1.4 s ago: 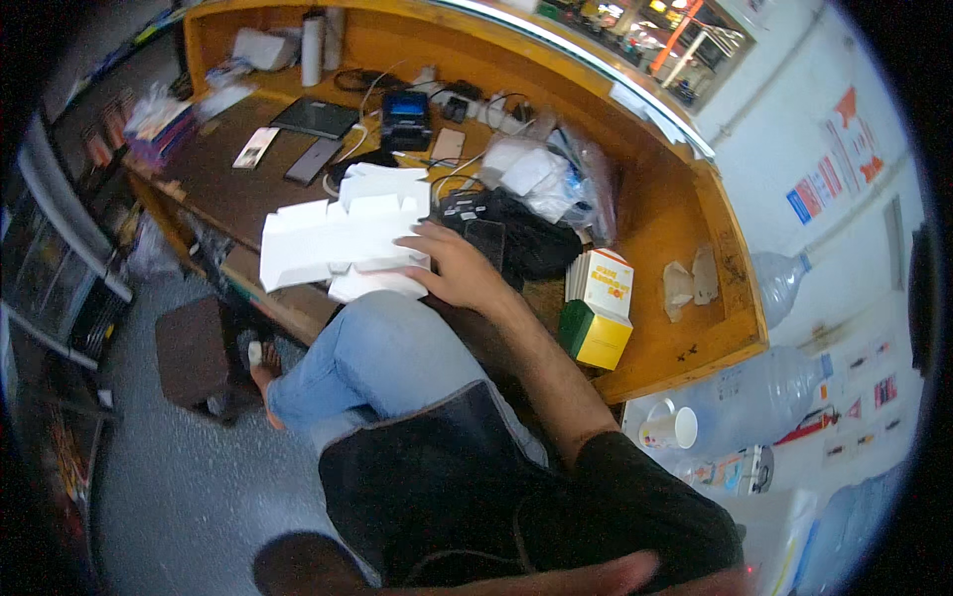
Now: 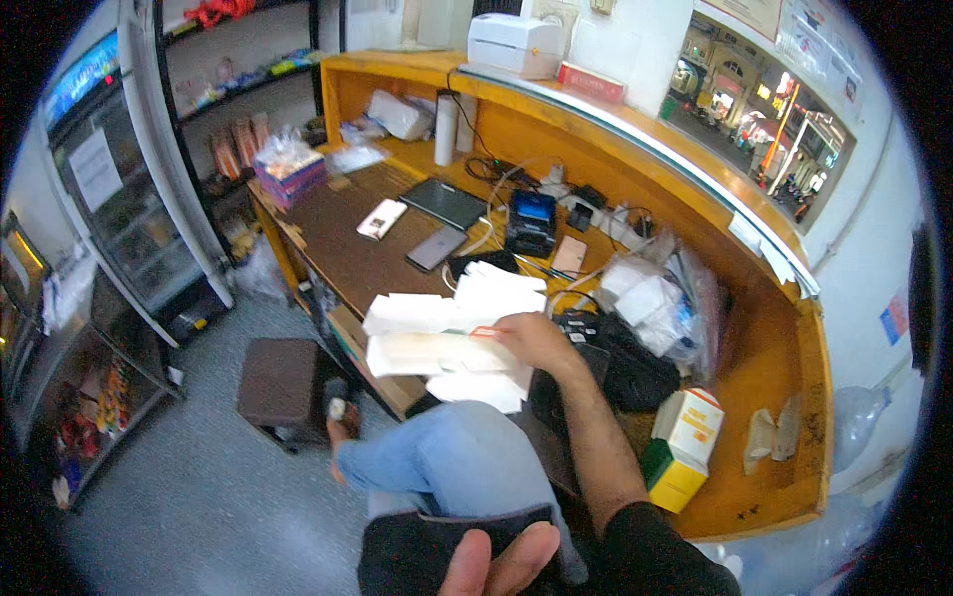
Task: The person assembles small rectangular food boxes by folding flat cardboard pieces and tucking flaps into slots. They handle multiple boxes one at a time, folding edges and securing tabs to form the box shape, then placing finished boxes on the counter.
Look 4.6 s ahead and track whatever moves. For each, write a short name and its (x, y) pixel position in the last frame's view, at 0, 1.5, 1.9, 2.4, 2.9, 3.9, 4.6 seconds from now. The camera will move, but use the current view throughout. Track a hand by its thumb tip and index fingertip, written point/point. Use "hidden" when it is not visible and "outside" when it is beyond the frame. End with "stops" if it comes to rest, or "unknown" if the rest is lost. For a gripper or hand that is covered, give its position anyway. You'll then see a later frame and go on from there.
printed cardboard food box with white inside: (444, 355) (441, 332) (420, 358) (422, 379) (432, 350) (430, 379) (456, 382)
left hand: outside/(565, 513) (398, 438)/(330, 400) (403, 400)/(387, 384) (436, 402)/(424, 395) (439, 374)/(425, 367) (449, 398)/(431, 391) (473, 408)/(450, 391)
right hand: (497, 337)/(494, 332) (510, 353)/(508, 322) (473, 389)/(470, 370) (491, 391)/(482, 376) (512, 363)/(494, 361) (506, 395)/(499, 382) (509, 401)/(512, 387)

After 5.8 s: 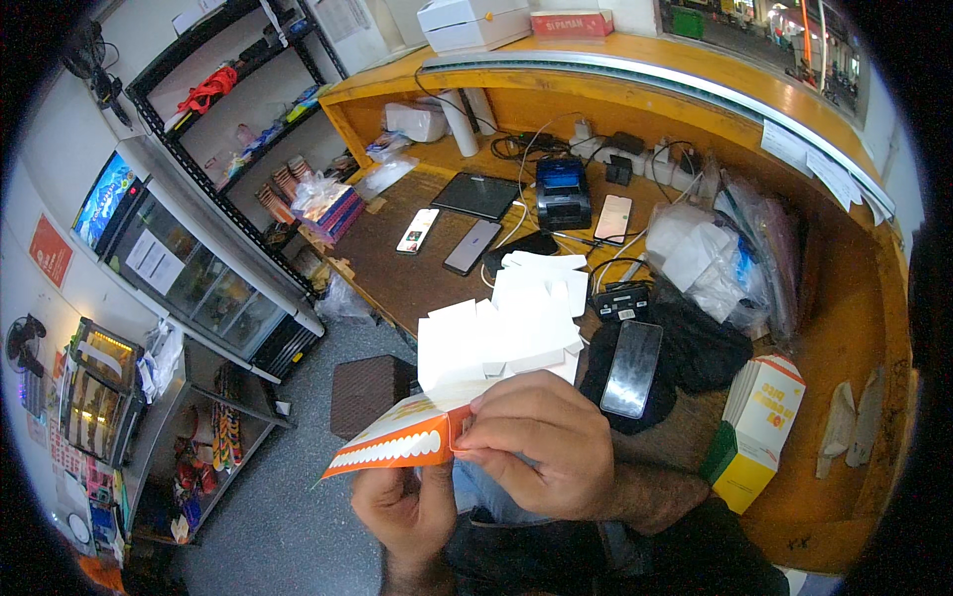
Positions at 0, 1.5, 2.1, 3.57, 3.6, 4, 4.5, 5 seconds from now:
printed cardboard food box with white inside: (408, 432) (361, 449) (422, 408) (416, 385) (419, 385) (447, 307) (341, 384) (335, 407)
left hand: (439, 445)/(420, 422) (409, 490)/(404, 464) (415, 467)/(370, 423) (374, 453)/(360, 449) (377, 451)/(365, 448) (418, 452)/(414, 450) (449, 432)/(449, 428) (448, 427)/(449, 423)
right hand: (466, 460)/(470, 435) (456, 508)/(435, 458) (481, 391)/(459, 386) (465, 472)/(443, 425) (470, 464)/(447, 422) (469, 431)/(457, 414) (471, 419)/(468, 403) (469, 417)/(468, 406)

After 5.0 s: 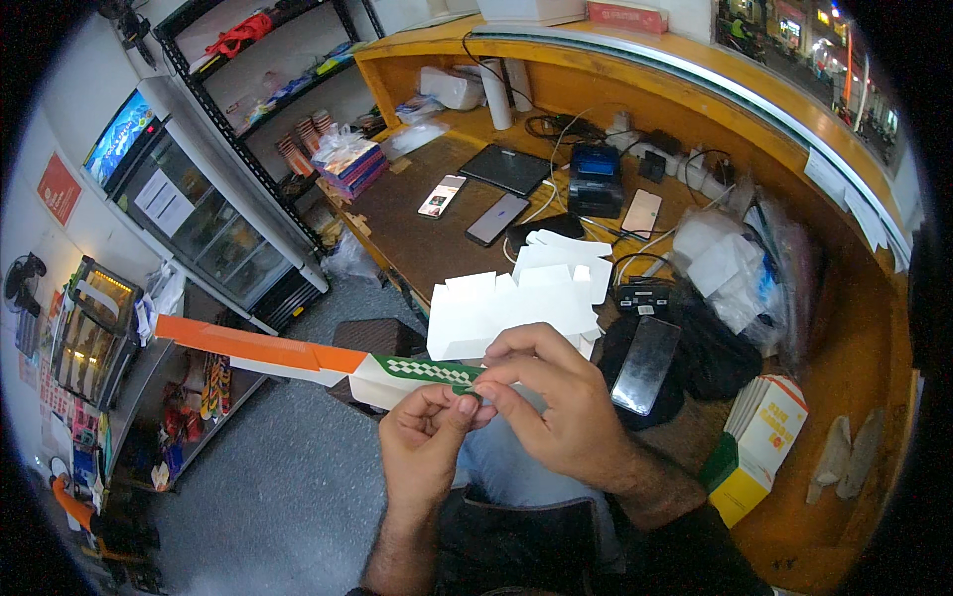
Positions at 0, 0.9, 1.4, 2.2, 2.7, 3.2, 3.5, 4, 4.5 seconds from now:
printed cardboard food box with white inside: (350, 365) (350, 392) (339, 414) (457, 362) (465, 471) (486, 481) (481, 453) (387, 312) (375, 398)
left hand: (467, 398)/(467, 395) (454, 392)/(451, 373) (435, 406)/(432, 388) (370, 413)/(441, 395) (412, 449)/(446, 391) (448, 396)/(445, 417) (384, 374)/(403, 394) (312, 430)/(308, 384) (415, 401)/(393, 377)
right hand: (497, 390)/(497, 378) (485, 405)/(485, 392) (460, 443)/(458, 427) (499, 386)/(485, 334) (478, 441)/(492, 416) (479, 399)/(511, 417) (471, 406)/(483, 397) (480, 391)/(463, 356) (477, 392)/(481, 376)

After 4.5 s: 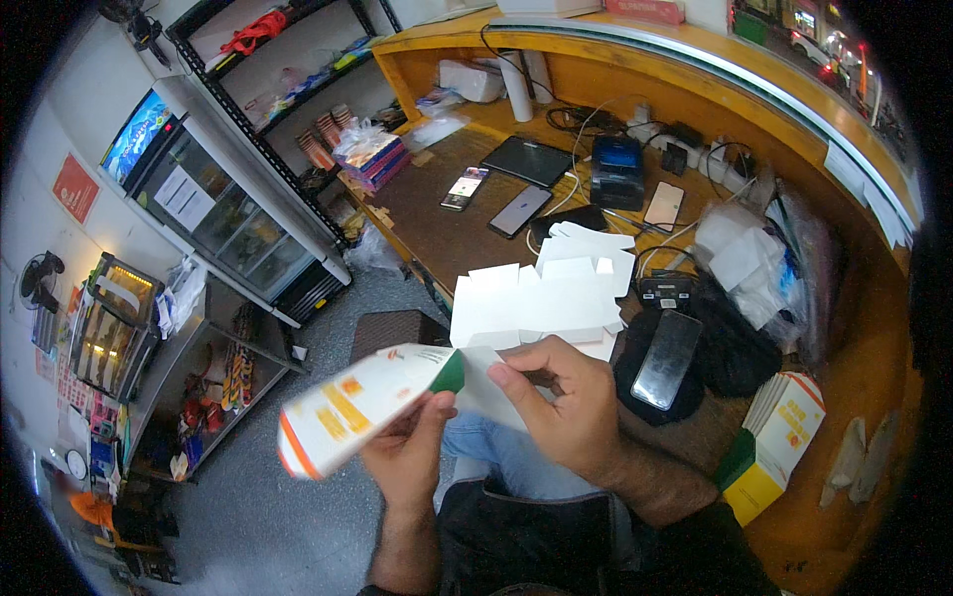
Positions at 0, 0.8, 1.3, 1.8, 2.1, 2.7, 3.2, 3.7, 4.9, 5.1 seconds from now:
printed cardboard food box with white inside: (395, 390) (404, 418) (405, 417) (400, 414) (395, 419) (400, 423) (397, 437) (406, 390) (416, 368) (424, 335)
left hand: (435, 394)/(413, 370) (456, 399)/(440, 370) (454, 396)/(448, 372) (459, 403)/(447, 368) (459, 411)/(444, 372) (453, 417)/(420, 381) (451, 423)/(427, 388) (404, 400)/(394, 381) (496, 409)/(490, 400) (475, 405)/(474, 400)
right hand: (496, 384)/(500, 368) (494, 400)/(493, 389) (497, 396)/(499, 388) (497, 399)/(505, 389) (494, 410)/(501, 398) (487, 429)/(484, 409) (477, 443)/(475, 420) (509, 396)/(477, 362) (507, 353)/(512, 341) (505, 345)/(506, 336)

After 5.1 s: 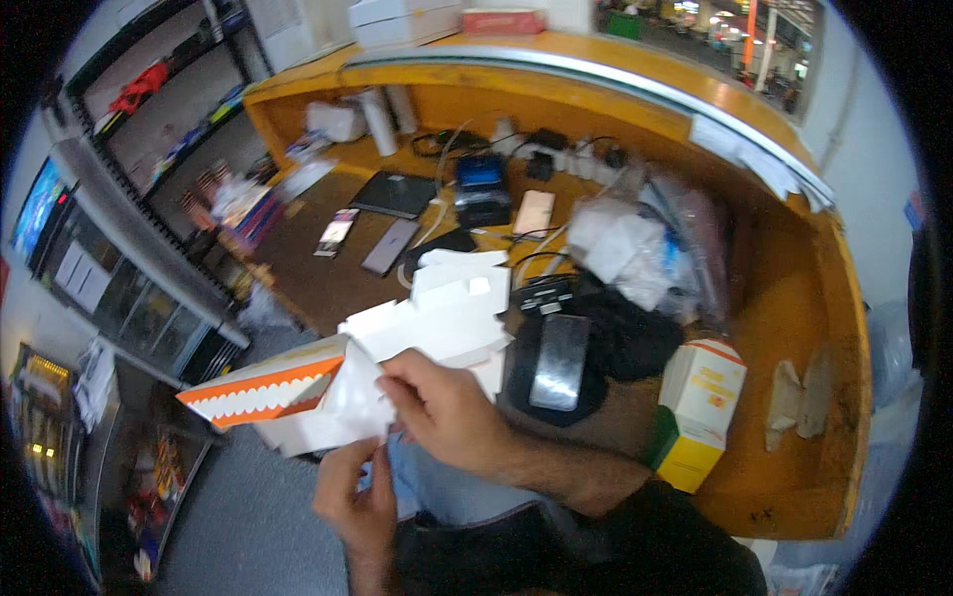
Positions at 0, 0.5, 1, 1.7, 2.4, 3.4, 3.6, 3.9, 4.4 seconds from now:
printed cardboard food box with white inside: (310, 390) (285, 428) (306, 420) (294, 430) (299, 460) (324, 453) (324, 453) (303, 454) (313, 451)
left hand: (377, 448)/(374, 444) (359, 436)/(355, 432) (368, 429)/(369, 425) (368, 436)/(377, 420) (370, 448)/(361, 421) (294, 464)/(302, 433) (254, 474)/(279, 434) (379, 472)/(296, 428) (325, 456)/(314, 440)
right hand: (386, 387)/(387, 377) (383, 415)/(368, 382) (381, 413)/(386, 406) (387, 420)/(389, 414) (386, 446)/(377, 433) (374, 474)/(333, 410) (379, 445)/(343, 396) (366, 467)/(336, 416) (364, 462)/(358, 441)

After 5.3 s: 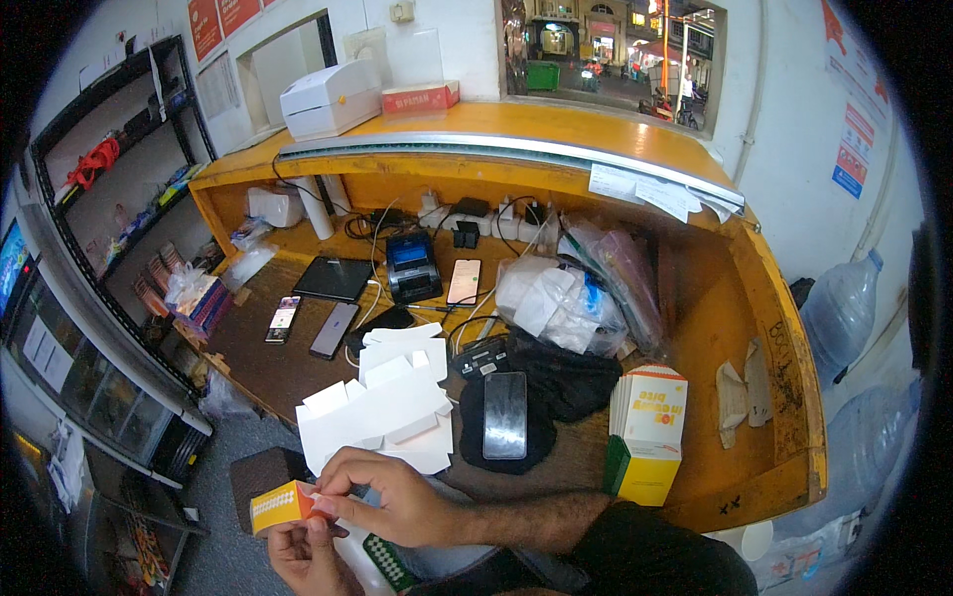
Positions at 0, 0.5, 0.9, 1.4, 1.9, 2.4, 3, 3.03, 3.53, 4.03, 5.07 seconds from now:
printed cardboard food box with white inside: (305, 519) (294, 516) (306, 547) (308, 531) (284, 491) (312, 519) (305, 532) (305, 533) (293, 509) (299, 522) (324, 486)
left hand: (314, 518)/(314, 515) (313, 526)/(301, 509) (319, 541)/(299, 513) (302, 549)/(285, 513) (265, 535)/(269, 504) (313, 532)/(287, 493) (332, 523)/(313, 510) (330, 524)/(308, 509) (340, 526)/(327, 520) (322, 527)/(305, 505) (297, 590)/(261, 525)
right hand: (327, 509)/(329, 506) (330, 535)/(324, 516) (341, 559)/(332, 546) (346, 549)/(316, 537) (347, 544)/(297, 484) (335, 520)/(313, 483) (344, 508)/(330, 495) (343, 512)/(331, 499) (344, 513)/(337, 506) (333, 526)/(332, 514) (364, 525)/(317, 417)

